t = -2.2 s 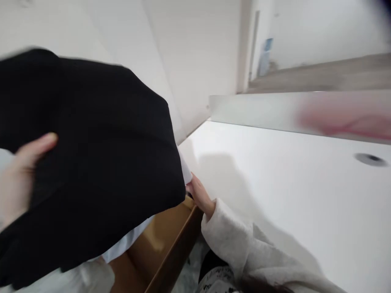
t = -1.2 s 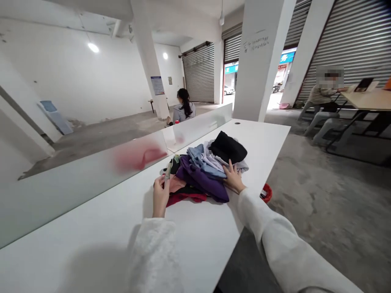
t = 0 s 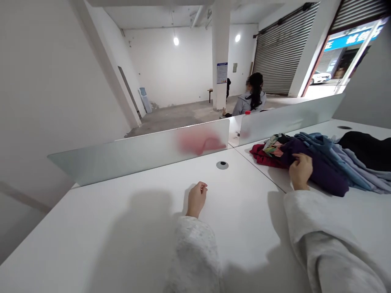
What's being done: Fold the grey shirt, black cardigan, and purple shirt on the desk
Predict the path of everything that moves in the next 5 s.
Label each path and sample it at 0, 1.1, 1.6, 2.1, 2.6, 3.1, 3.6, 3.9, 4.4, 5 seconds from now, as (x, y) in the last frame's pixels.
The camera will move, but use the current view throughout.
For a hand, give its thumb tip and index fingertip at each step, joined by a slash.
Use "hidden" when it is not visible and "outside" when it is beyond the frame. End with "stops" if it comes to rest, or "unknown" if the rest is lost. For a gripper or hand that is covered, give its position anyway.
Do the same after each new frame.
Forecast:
purple button-up shirt: (318, 168) (367, 140) (296, 179) (203, 229) (162, 206) (165, 213) (155, 217) (150, 216) hidden (179, 213)
left hand: (205, 183)/(205, 179) (327, 181)/(309, 164) unknown
right hand: (298, 162)/(292, 153) outside/(389, 130) (352, 128)/(335, 129) (216, 204)/(217, 207) (225, 149)/(217, 149) (214, 175)/(209, 171) (201, 187)/(198, 172) (202, 160)/(198, 160) (257, 180)/(262, 144) (219, 147)/(220, 150)

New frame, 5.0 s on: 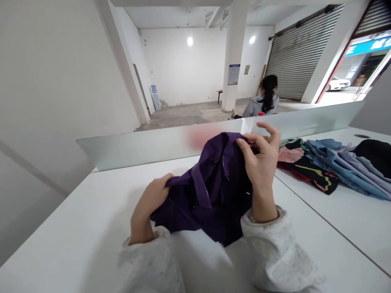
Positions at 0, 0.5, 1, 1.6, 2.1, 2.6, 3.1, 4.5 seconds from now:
purple button-up shirt: (205, 191) (206, 201) (208, 209) (199, 205) (199, 206) (209, 205) (209, 201) (194, 210)
right hand: (242, 138)/(241, 141) (224, 149)/(227, 160) (221, 165)/(211, 168) (213, 180)/(196, 182) (212, 180)/(209, 182) (216, 165)/(218, 168) (220, 159)/(215, 160) (198, 193)/(197, 190)

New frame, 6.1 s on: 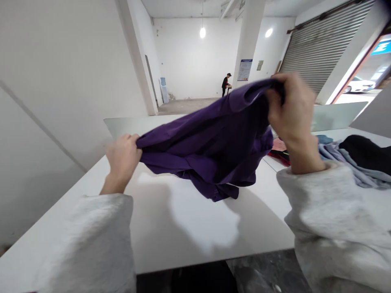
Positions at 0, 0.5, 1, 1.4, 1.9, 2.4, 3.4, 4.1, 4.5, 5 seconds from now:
purple button-up shirt: (214, 142) (215, 178) (216, 205) (210, 192) (201, 194) (195, 197) (197, 198) (199, 190) (197, 195) (198, 201)

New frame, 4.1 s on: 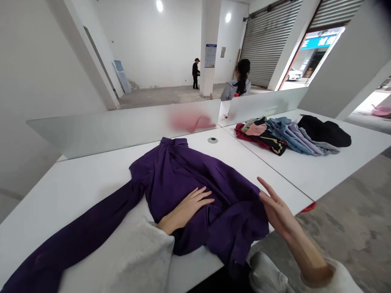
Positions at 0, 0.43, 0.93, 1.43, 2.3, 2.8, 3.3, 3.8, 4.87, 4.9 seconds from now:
purple button-up shirt: (192, 194) (193, 203) (191, 204) (195, 207) (203, 206) (192, 200) stops
left hand: (205, 213)/(215, 201) (212, 290)/outside (211, 214)/(216, 203) (211, 215)/(215, 200) (176, 195)/(172, 182) (167, 187)/(164, 189) (175, 192)/(172, 181) (177, 193)/(173, 179) (173, 192)/(177, 187) (173, 191)/(177, 188)
right hand: (260, 191)/(258, 176) (239, 220)/(223, 210) (245, 252)/(239, 259) (307, 169)/(306, 172) (291, 188)/(290, 187) (221, 180)/(214, 175) (174, 160)/(172, 154) (175, 151)/(175, 147) (245, 224)/(238, 207) (246, 223)/(238, 208)

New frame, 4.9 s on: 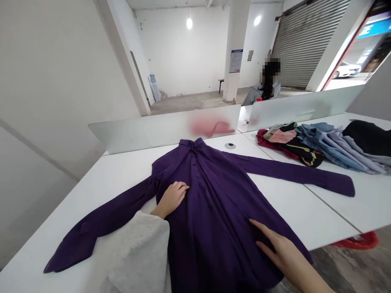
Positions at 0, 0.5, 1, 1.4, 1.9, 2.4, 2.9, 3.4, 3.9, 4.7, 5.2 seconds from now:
purple button-up shirt: (208, 208) (210, 212) (204, 206) (204, 206) (204, 206) (204, 206) (193, 200) (190, 195) (190, 194) (187, 192) (187, 192)
left hand: (185, 191)/(190, 188) (206, 181)/(203, 191) (191, 189)/(191, 179) (169, 184)/(165, 176) (167, 183)/(164, 176) (172, 186)/(171, 177) (137, 185)/(138, 181) (109, 185)/(111, 185) (145, 184)/(148, 180) (143, 182)/(148, 174) (149, 185)/(155, 178)
right hand: (259, 238)/(250, 220) outside (223, 260)/(214, 233) (234, 270)/(221, 239) (189, 172)/(185, 169) (176, 156)/(177, 152) (186, 148)/(188, 145) (187, 145)/(186, 142) (188, 145)/(186, 147) (186, 148)/(184, 143) (193, 148)/(190, 144)

